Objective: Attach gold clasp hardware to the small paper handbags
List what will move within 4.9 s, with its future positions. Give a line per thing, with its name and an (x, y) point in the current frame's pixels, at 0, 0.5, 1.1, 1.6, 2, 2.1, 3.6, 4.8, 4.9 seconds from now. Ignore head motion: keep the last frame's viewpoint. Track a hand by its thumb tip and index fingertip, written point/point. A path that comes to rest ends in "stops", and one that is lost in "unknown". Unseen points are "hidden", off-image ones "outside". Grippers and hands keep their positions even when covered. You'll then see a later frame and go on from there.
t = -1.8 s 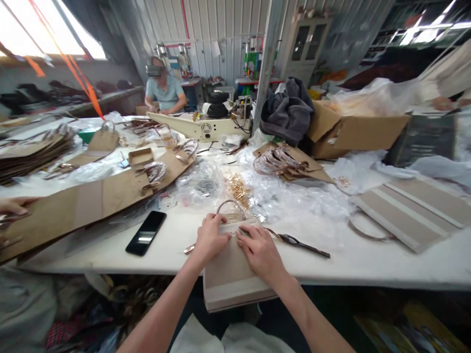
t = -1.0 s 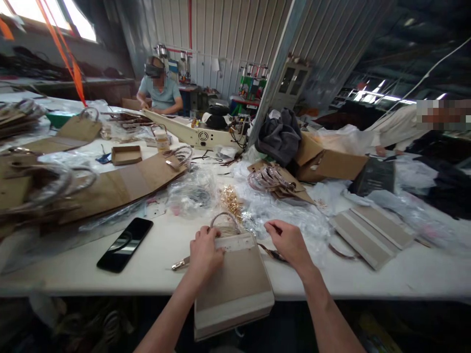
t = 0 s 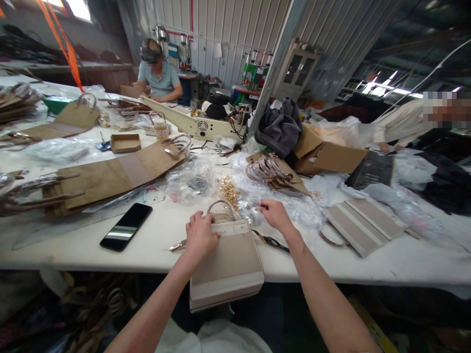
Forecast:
small square metal clasp plate: (259, 207) (228, 245) (228, 248) (226, 247) (229, 236) (229, 234) (224, 241) stops
left hand: (217, 233)/(214, 224) (218, 230)/(211, 214) (226, 232)/(221, 235) (220, 241)/(221, 238) (219, 242)/(222, 238) stops
right hand: (260, 207)/(256, 206) (231, 248)/(224, 246) (232, 250)/(226, 250) (230, 249)/(225, 248) (233, 237)/(228, 239) (234, 234)/(229, 236) (232, 243)/(225, 244) (231, 239)/(221, 241) (231, 241)/(220, 241)

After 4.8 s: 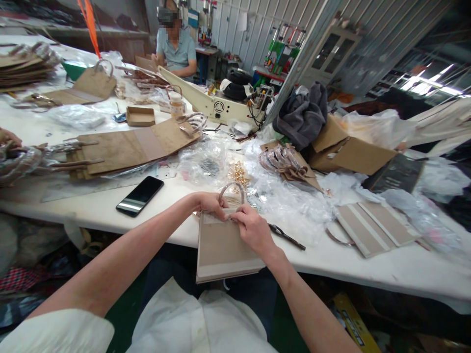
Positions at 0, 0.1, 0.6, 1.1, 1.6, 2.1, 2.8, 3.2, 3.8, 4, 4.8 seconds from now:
black metal hand tool: (284, 235) (284, 235) (284, 235) (284, 235) (278, 228) (310, 240) (253, 212) (247, 211) (251, 214) (251, 216) (249, 212)
right hand: (238, 219)/(229, 220) (238, 221)/(227, 219) (240, 225)/(228, 221) (253, 224)/(246, 214) (272, 227)/(272, 226) (310, 224)/(311, 231) (258, 197)/(256, 219) (246, 199)/(250, 219) (252, 203)/(255, 223) (251, 206)/(254, 225) (256, 198)/(257, 219)

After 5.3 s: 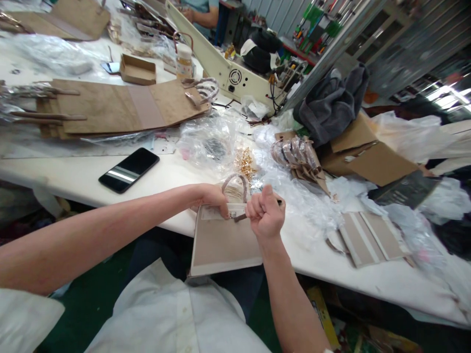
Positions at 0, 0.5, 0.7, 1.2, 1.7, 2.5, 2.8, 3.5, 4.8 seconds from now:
black metal hand tool: (258, 211) (247, 206) (261, 216) (257, 220) (254, 216) (253, 215) (257, 221) (258, 226) hidden
right hand: (269, 184)/(265, 211) (252, 163)/(258, 189) (283, 191)/(273, 219) (275, 203)/(266, 228) (269, 199)/(262, 223) (268, 189)/(263, 216) (278, 202)/(265, 223) (272, 202)/(263, 227) unknown

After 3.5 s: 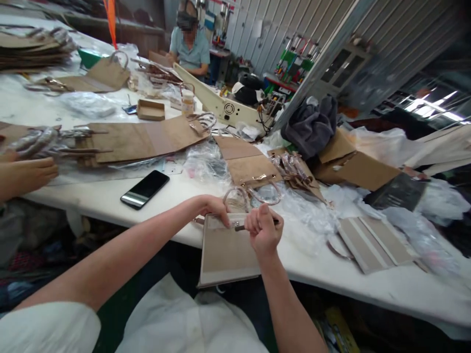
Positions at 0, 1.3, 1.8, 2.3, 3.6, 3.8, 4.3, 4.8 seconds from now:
black metal hand tool: (256, 225) hidden (238, 208) (243, 219) hidden hidden hidden hidden
small square metal clasp plate: (236, 225) (233, 222) (234, 224) (231, 221) (239, 224) (239, 234) (228, 222) (229, 217)
left hand: (229, 229)/(232, 225) (228, 229)/(229, 222) (228, 230)/(231, 223) (227, 229)/(230, 225) (236, 229)/(228, 221) (236, 234)/(227, 227) (213, 214)/(214, 209) (211, 209)/(215, 207)

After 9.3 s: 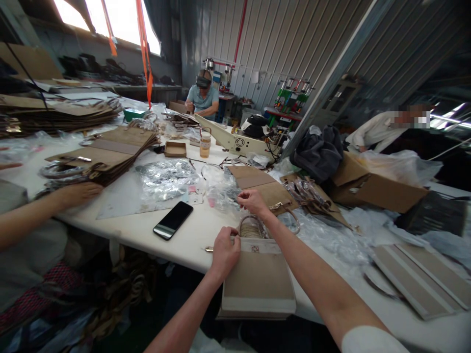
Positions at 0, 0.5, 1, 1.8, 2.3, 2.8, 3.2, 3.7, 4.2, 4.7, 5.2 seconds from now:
small shiny clasp piece: (238, 198) (239, 200) (242, 199) (253, 224) (274, 253) (266, 256) (265, 257) (263, 250) (235, 244) stops
left hand: (236, 237)/(239, 235) (236, 237)/(239, 235) (236, 237)/(238, 235) (236, 237)/(239, 235) (237, 236)/(239, 235) (238, 236)/(240, 235) (240, 238)/(238, 234) (232, 245)/(233, 249) (231, 244)/(231, 248) (234, 243)/(234, 245) (234, 243)/(234, 245)
right hand: (235, 199)/(238, 201) (238, 202)/(238, 203) (239, 201)/(239, 202) (251, 222)/(252, 222) (274, 256)/(268, 246) (268, 259)/(264, 259) (268, 260)/(267, 263) (270, 255)/(261, 255) (237, 255)/(235, 246) (238, 248)/(234, 248) (239, 247)/(233, 246)

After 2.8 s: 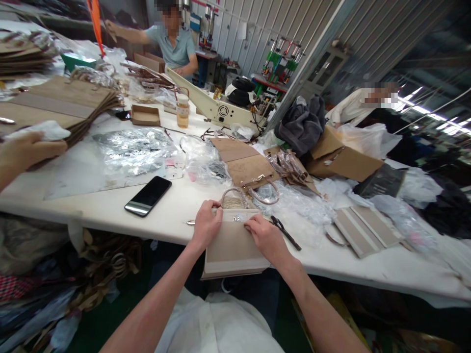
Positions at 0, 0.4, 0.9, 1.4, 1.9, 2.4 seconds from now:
small shiny clasp piece: (246, 225) (246, 225) (243, 219) (216, 216) stops
left hand: (219, 208)/(221, 207) (222, 210)/(220, 206) (213, 217)/(214, 220) (212, 216)/(212, 220) (214, 215)/(215, 217) (215, 215)/(215, 217)
right hand: (248, 226)/(244, 227) (248, 228)/(247, 230) (250, 222)/(241, 223) (218, 226)/(216, 217) (219, 219)/(215, 219) (220, 218)/(214, 218)

